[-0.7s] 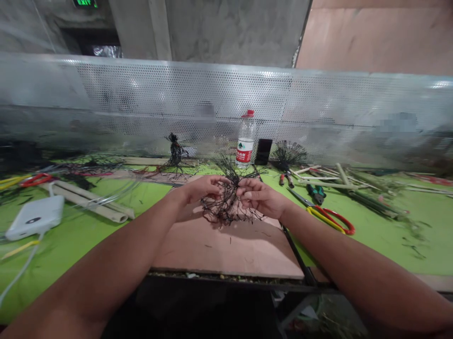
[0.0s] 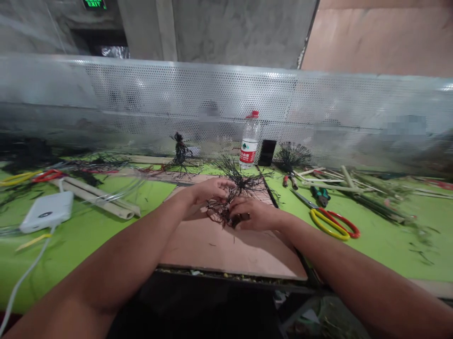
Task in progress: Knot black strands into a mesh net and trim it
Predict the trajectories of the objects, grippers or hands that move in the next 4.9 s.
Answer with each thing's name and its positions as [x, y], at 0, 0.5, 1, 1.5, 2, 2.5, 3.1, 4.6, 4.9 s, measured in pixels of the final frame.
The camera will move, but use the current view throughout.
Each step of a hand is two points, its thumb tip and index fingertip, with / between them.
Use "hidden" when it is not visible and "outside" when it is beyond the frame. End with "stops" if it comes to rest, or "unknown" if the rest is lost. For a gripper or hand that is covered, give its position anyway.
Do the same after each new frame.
left hand: [225, 199]/[236, 188] [224, 197]/[235, 186] [223, 197]/[234, 187] [223, 200]/[232, 191] [216, 190]/[225, 183] stops
right hand: [238, 225]/[229, 222] [249, 192]/[245, 189] [249, 210]/[235, 203] [277, 196]/[263, 189] [266, 192]/[259, 186] [258, 190]/[242, 187] [251, 196]/[257, 203] [247, 197]/[253, 190] [249, 220]/[258, 230]

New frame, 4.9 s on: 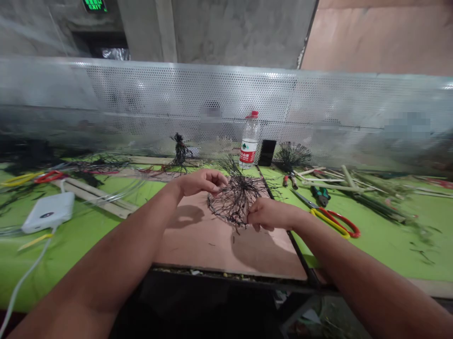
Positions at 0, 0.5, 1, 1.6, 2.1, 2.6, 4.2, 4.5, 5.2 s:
black strand mesh net: [238, 196] [237, 197] [236, 198] [239, 198] [238, 200] [239, 199] [244, 195] [242, 192] [246, 192]
left hand: [218, 192]/[226, 185] [217, 191]/[226, 184] [223, 192]/[236, 179] [235, 197]/[248, 181] [233, 197]/[244, 188] [232, 199]/[242, 187] unknown
right hand: [249, 219]/[258, 230] [251, 221]/[237, 217] [250, 205]/[233, 190] [244, 191]/[239, 203] [248, 186]/[245, 201] [251, 185]/[251, 188] [297, 77]/[306, 63] [295, 70]/[300, 55] [273, 103]/[276, 81]

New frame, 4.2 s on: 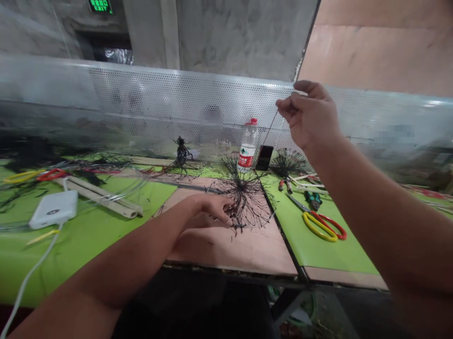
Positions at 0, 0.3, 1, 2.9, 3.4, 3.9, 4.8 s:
black strand mesh net: [243, 198] [241, 195] [244, 195] [244, 203] [242, 202] [244, 204] [245, 207]
right hand: [291, 96]/[299, 85] [290, 91]/[294, 79] [270, 121]/[273, 104] [283, 211]/[281, 211] [238, 199]/[244, 201] [247, 194]/[253, 205] [248, 196]/[257, 206]

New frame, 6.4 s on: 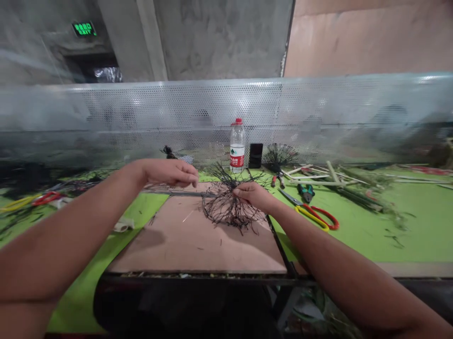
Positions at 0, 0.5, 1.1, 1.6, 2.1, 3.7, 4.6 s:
black strand mesh net: [233, 201] [232, 200] [235, 199] [231, 203] [229, 195] [230, 192] [227, 195]
left hand: [199, 186]/[196, 194] [196, 181]/[193, 181] [236, 194]/[231, 200] unknown
right hand: [234, 191]/[244, 200] [233, 191]/[238, 200] [238, 183]/[237, 187] [235, 186]/[232, 186] [234, 192]/[234, 191] [239, 201]/[241, 200] unknown

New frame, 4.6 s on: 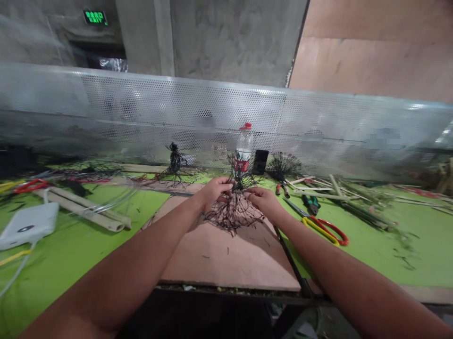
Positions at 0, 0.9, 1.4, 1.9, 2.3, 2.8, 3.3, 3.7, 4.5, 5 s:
left hand: [235, 188]/[235, 186] [229, 181]/[226, 182] [233, 186]/[234, 177] [242, 195]/[236, 197] [237, 187]/[234, 193] [240, 189]/[235, 193] [244, 188]/[242, 193] [241, 193]/[236, 175] [237, 188]/[236, 180] [235, 186]/[235, 180]

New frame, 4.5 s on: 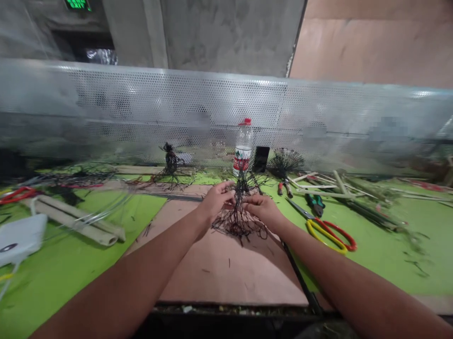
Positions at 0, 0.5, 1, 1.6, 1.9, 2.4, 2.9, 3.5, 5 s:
left hand: [237, 193]/[235, 183] [235, 191]/[235, 183] [236, 192]/[231, 182] [242, 205]/[240, 187] [239, 201]/[238, 187] [237, 202]/[234, 190] [238, 204]/[235, 192] [236, 198]/[233, 187] [236, 195]/[234, 187]
right hand: [243, 206]/[241, 207] [241, 203]/[241, 208] [243, 201]/[241, 204] [243, 203]/[242, 204] [248, 193]/[244, 198] [260, 186]/[253, 193] [256, 195]/[251, 206] [253, 204]/[246, 202] [241, 199]/[248, 208]

